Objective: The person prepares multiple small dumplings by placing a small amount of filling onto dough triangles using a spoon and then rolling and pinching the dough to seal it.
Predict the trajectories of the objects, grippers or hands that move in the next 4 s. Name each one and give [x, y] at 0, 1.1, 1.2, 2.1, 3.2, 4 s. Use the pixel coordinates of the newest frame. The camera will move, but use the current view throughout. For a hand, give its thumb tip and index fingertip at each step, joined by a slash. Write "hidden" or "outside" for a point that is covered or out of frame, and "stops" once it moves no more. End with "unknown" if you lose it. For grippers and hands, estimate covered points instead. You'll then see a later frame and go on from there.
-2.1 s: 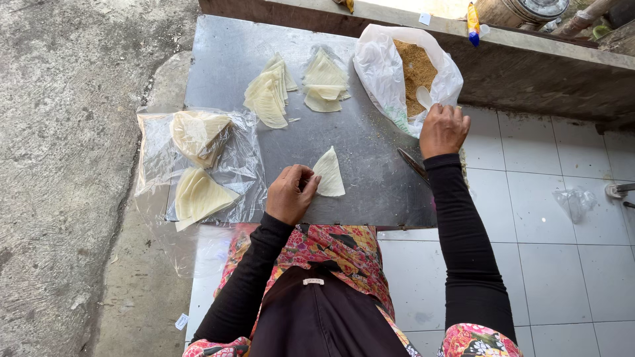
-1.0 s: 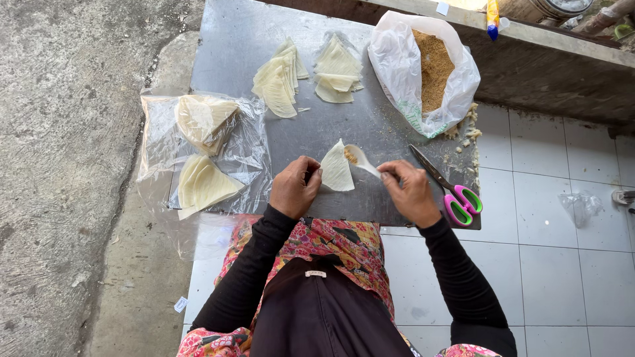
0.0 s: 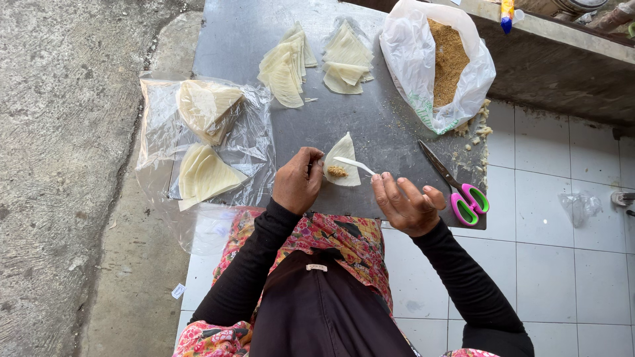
white plastic spoon: [355, 165] [444, 109] stops
left hand: [319, 161]/[317, 155] [330, 167]/[328, 160] [330, 169]/[330, 160] [334, 174]/[334, 168] [335, 165]/[334, 156] [337, 165]/[332, 160]
right hand: [379, 182]/[376, 179] [357, 185]/[357, 175] [354, 183]/[353, 174] [342, 187]/[343, 172] [347, 167]/[345, 160] [343, 172]/[346, 161]

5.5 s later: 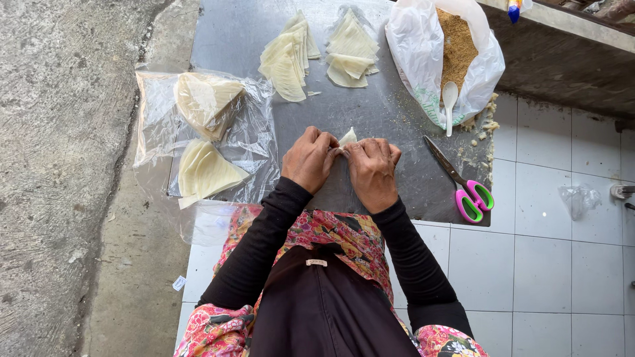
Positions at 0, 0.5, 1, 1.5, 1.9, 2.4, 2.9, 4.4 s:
triangular dough wrapper: [346, 143] [342, 138] [351, 130] [349, 122] [342, 250] hidden hidden hidden
triangular dough wrapper: hidden hidden hidden hidden [342, 81] [351, 77] [359, 58] [338, 159]
left hand: [339, 151]/[332, 145] [336, 138]/[332, 135] [331, 138]/[330, 132] [332, 138]/[328, 134] [329, 129]/[327, 124] [328, 79]/[335, 68] [345, 54]/[342, 54] [325, 158]/[316, 155]
right hand: [347, 152]/[348, 146] [358, 153]/[352, 131] [375, 138]/[362, 115] [353, 129]/[357, 121] [348, 252]/[342, 238] [334, 220]/[336, 218] [339, 231]/[334, 216] [439, 117]/[451, 109]

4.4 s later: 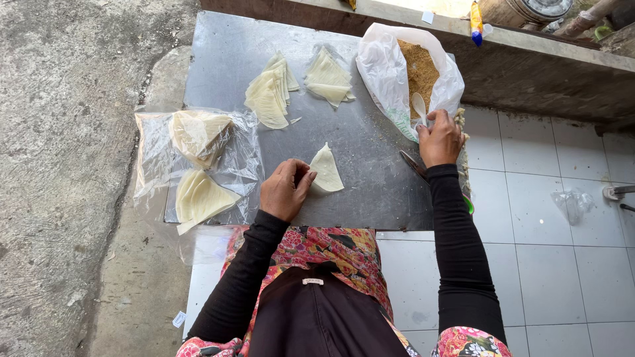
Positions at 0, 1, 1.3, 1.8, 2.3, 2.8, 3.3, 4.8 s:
white plastic spoon: [421, 109] [435, 99] [377, 141] [335, 176] [347, 169] [431, 112] [422, 115] [422, 115]
left hand: [314, 172]/[305, 171] [313, 177]/[304, 171] [312, 173]/[303, 170] [306, 168]/[300, 167] [307, 168]/[300, 167] [307, 173]/[306, 169] [312, 178]/[311, 171] [323, 185]/[322, 176]
right hand: [420, 128]/[431, 119] [442, 109]/[445, 108] [392, 157]/[390, 149] [359, 189]/[354, 177] [367, 181]/[367, 173] [450, 113]/[450, 107] [350, 190]/[347, 179] [332, 191]/[329, 176]

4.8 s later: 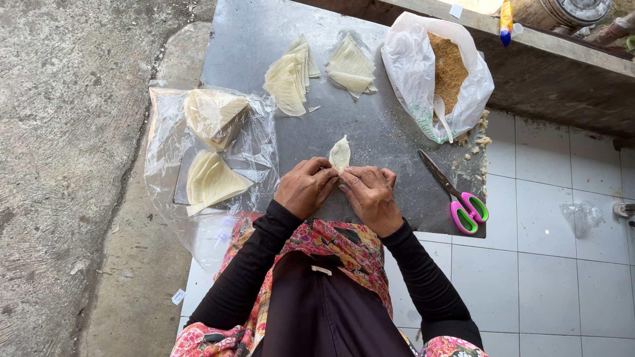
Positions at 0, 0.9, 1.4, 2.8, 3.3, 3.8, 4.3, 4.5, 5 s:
triangular dough wrapper: [339, 159] [340, 159] [340, 158] [340, 156] [340, 158] [340, 156] [340, 154] [339, 151] [339, 139]
left hand: [334, 182]/[334, 172] [334, 186]/[331, 176] [333, 171]/[329, 166] [331, 170]/[326, 164] [332, 168]/[326, 157] [332, 164]/[328, 162] [330, 157]/[324, 156] [328, 149]/[324, 147] [325, 150]/[325, 142]
right hand: [343, 188]/[342, 173] [346, 184]/[343, 171] [344, 174]/[344, 166] [340, 176]/[341, 167] [341, 174]/[342, 167] [340, 173]/[342, 165] [345, 170]/[342, 162] [350, 168]/[346, 151] [356, 143]/[349, 118]

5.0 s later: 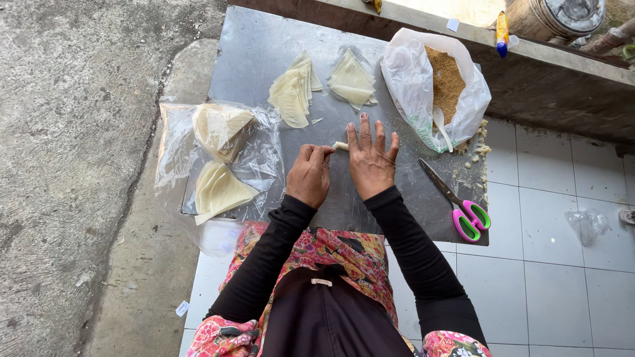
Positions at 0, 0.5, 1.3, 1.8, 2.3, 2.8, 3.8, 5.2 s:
white plastic spoon: [440, 125] [440, 125] [440, 125] [440, 125] [440, 125] [440, 125] [446, 112] [379, 168]
triangular dough wrapper: [341, 147] [345, 144] [354, 239] hidden hidden hidden hidden hidden
triangular dough wrapper: [352, 93] [352, 93] [352, 93] [356, 98] [370, 95] [343, 176] [346, 179] [344, 188]
left hand: [329, 157]/[328, 149] [329, 158]/[329, 150] [333, 163]/[332, 159] [331, 102]/[343, 85] [366, 87]/[357, 90] [332, 182]/[319, 176] [329, 175]/[322, 172] [321, 188]/[317, 184]
right hand: [359, 150]/[351, 126] [360, 151]/[352, 141] [366, 248]/[364, 238] [347, 235]/[344, 239] [348, 251]/[343, 243] [375, 272]/[370, 258] [445, 129]/[456, 128] [394, 182]/[393, 182]

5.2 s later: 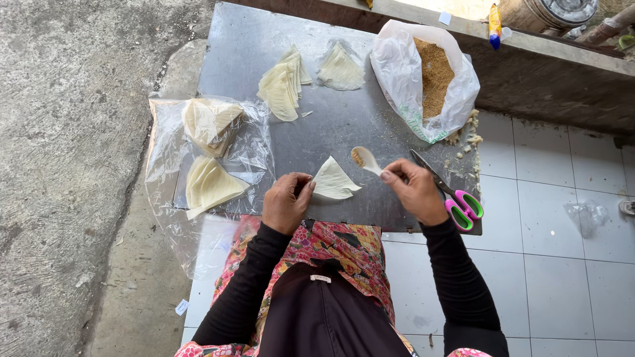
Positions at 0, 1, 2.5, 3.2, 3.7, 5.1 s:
white plastic spoon: [369, 162] [373, 158] [439, 123] stops
triangular dough wrapper: [333, 181] [332, 178] [338, 178] [331, 173] [331, 172] [332, 168]
left hand: [311, 182]/[307, 178] [310, 179]/[309, 173] [326, 187]/[326, 175] stops
right hand: [384, 175]/[384, 175] [385, 179]/[392, 175] [362, 189]/[360, 176] [339, 181]/[336, 173] [349, 180]/[346, 174] [340, 192]/[341, 180]

